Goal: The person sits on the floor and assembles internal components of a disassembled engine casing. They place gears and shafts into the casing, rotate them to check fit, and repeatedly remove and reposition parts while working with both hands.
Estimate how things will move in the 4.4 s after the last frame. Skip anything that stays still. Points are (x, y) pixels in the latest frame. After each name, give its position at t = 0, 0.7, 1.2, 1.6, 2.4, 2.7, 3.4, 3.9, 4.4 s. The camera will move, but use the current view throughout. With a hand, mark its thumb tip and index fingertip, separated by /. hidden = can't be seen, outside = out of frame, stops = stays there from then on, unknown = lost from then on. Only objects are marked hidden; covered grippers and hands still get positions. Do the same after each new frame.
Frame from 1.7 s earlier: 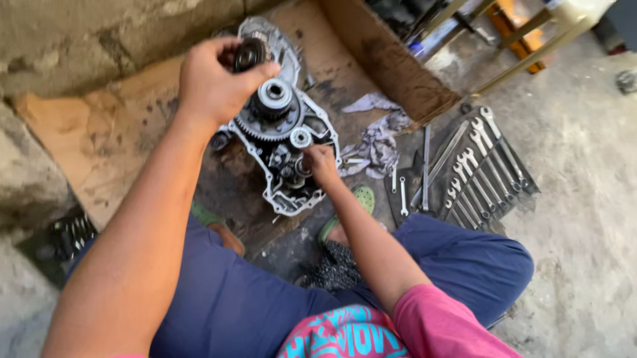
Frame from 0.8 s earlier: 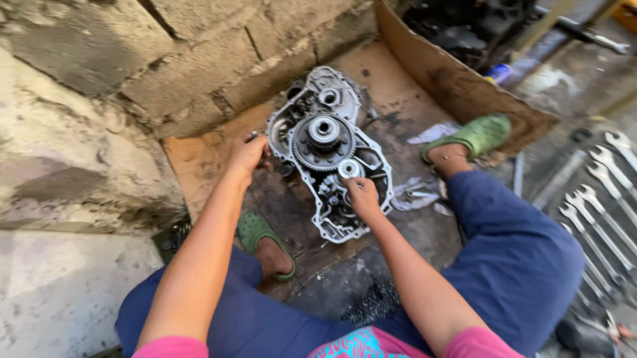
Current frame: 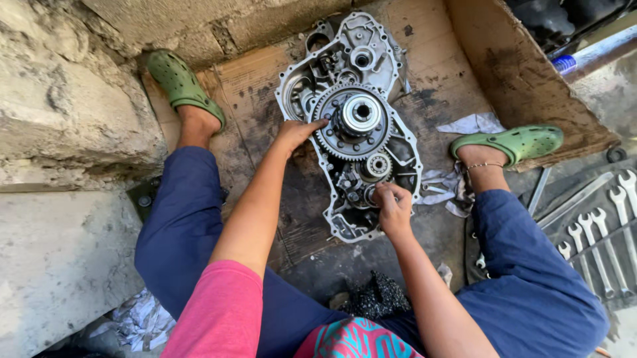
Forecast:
small dark toothed gear: hidden hidden (274, 222) (211, 170) (310, 145) (295, 149) (387, 168) (396, 169) (397, 164)
engine casing half with large gear and shafts: (366, 159) (360, 180) (363, 183) (366, 184) (365, 175) (368, 175) (376, 172) (393, 172) (397, 174)
left hand: (331, 115)/(319, 126) (315, 188)/(311, 205) (288, 198)/(286, 207) (213, 147)/(224, 145) (313, 133)/(320, 132) (304, 145)/(305, 136) (382, 191)/(395, 154) (392, 186)/(407, 152) (396, 182)/(405, 143)
right hand: (379, 183)/(375, 196) (401, 165)/(402, 181) (415, 170)/(413, 183) (419, 173)/(422, 189) (422, 176)/(425, 190) (426, 180)/(424, 190) (420, 168)/(418, 187) (443, 156)/(412, 182) (455, 158)/(413, 176)

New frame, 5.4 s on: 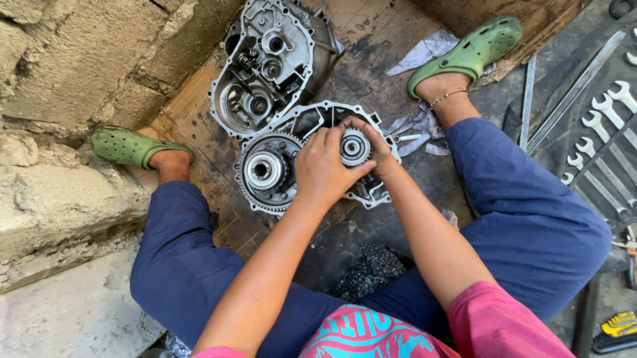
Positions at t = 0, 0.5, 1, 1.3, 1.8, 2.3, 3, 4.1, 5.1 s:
small dark toothed gear: (352, 147) (354, 146) (359, 143) (372, 138) (390, 126) (390, 129) (343, 155) (324, 164) (338, 153)
engine casing half with large gear and shafts: (317, 157) (317, 161) (311, 162) (309, 164) stops
left hand: (370, 165)/(343, 126) (327, 160)/(304, 111) (245, 145)/(243, 158) (239, 152)/(249, 159) (241, 153)/(246, 160) (243, 154)/(246, 167) stops
right hand: (366, 120)/(340, 119) (365, 130)/(341, 126) (365, 129)/(342, 135) (375, 122)/(365, 124) (392, 116)/(383, 114) (396, 126)/(379, 127) (354, 172)/(350, 167) (311, 170)/(316, 147) (325, 151)/(328, 148)

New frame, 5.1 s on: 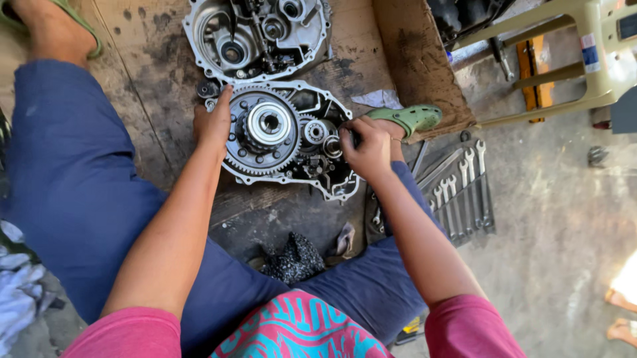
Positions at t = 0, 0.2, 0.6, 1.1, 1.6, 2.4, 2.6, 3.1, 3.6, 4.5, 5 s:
small dark toothed gear: (352, 137) (349, 134) (357, 138) (407, 138) (381, 142) (366, 145) (365, 145) (363, 145) (363, 145) (364, 143) (370, 146)
left hand: (231, 85)/(205, 98) (229, 85)/(218, 89) (236, 81)/(223, 91) (232, 80)/(216, 93) (227, 87)/(205, 96) (221, 93)/(194, 106) (219, 97)/(196, 111) (215, 98)/(194, 112) (217, 99)/(181, 111) (217, 96)/(188, 109) (217, 94)/(189, 105)
right hand: (342, 130)/(344, 128) (342, 126)/(346, 125) (343, 144)/(351, 126) (395, 127)/(395, 126) (375, 126)/(385, 133) (360, 139)/(365, 144) (358, 140)/(363, 145) (357, 140)/(362, 145) (358, 140)/(362, 145) (358, 138)/(363, 143) (363, 137)/(373, 140)

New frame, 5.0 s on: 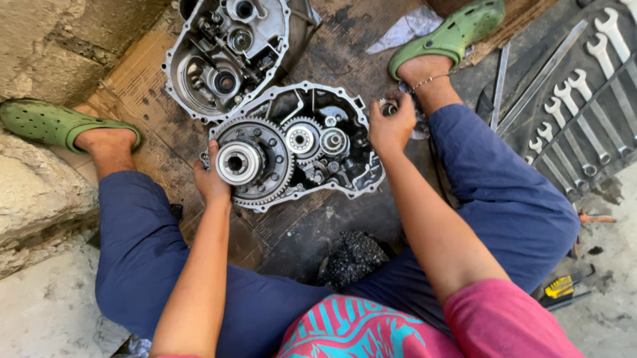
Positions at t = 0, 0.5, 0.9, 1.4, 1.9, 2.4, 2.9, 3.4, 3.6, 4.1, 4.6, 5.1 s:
small dark toothed gear: (389, 107) (356, 162) (348, 167) (349, 166) (350, 167) (323, 180) (257, 134) (230, 159) (230, 158) (231, 163) (219, 166) (223, 162)
engine casing half with large gear and shafts: (297, 146) (291, 145) (293, 145) (294, 145) (295, 145) (291, 142) (286, 150) (281, 148) (281, 147) (284, 149) stops
right hand: (375, 102)/(390, 98) (361, 157)/(361, 142) (356, 167)/(348, 145) (357, 165)/(353, 145) (358, 163)/(352, 148) (329, 181)/(329, 155) (265, 148)/(268, 117) (242, 175)/(238, 161) (243, 174)/(243, 159) (238, 181)/(219, 138) (232, 191)/(199, 144) (229, 185)/(210, 142)

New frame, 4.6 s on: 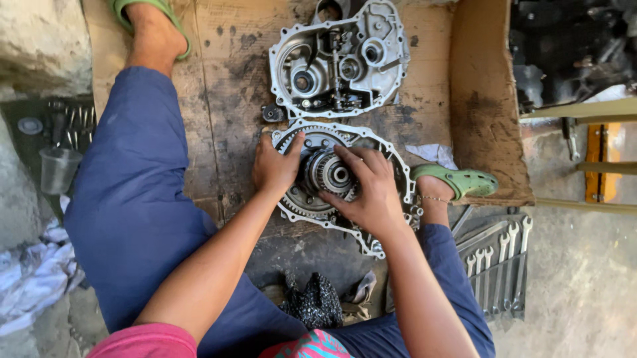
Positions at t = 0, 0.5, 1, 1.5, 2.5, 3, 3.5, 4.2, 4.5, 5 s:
small dark toothed gear: (338, 174) (336, 171) (341, 172) (388, 183) (388, 180) (390, 171) (418, 160) (425, 192) stops
left hand: (302, 135)/(265, 133) (302, 133)/(265, 132) (304, 135)/(271, 134) (305, 136)/(271, 136) (304, 135)/(272, 136) (303, 135)/(269, 135) (295, 133)/(264, 135) (282, 134)/(264, 136) stops
right hand: (325, 199)/(340, 145) (322, 192)/(341, 148) (327, 192)/(345, 149) (373, 195)/(392, 160) (370, 195)/(392, 161) (378, 181)/(397, 155) (419, 164)/(425, 154) (426, 191)/(427, 185) stops

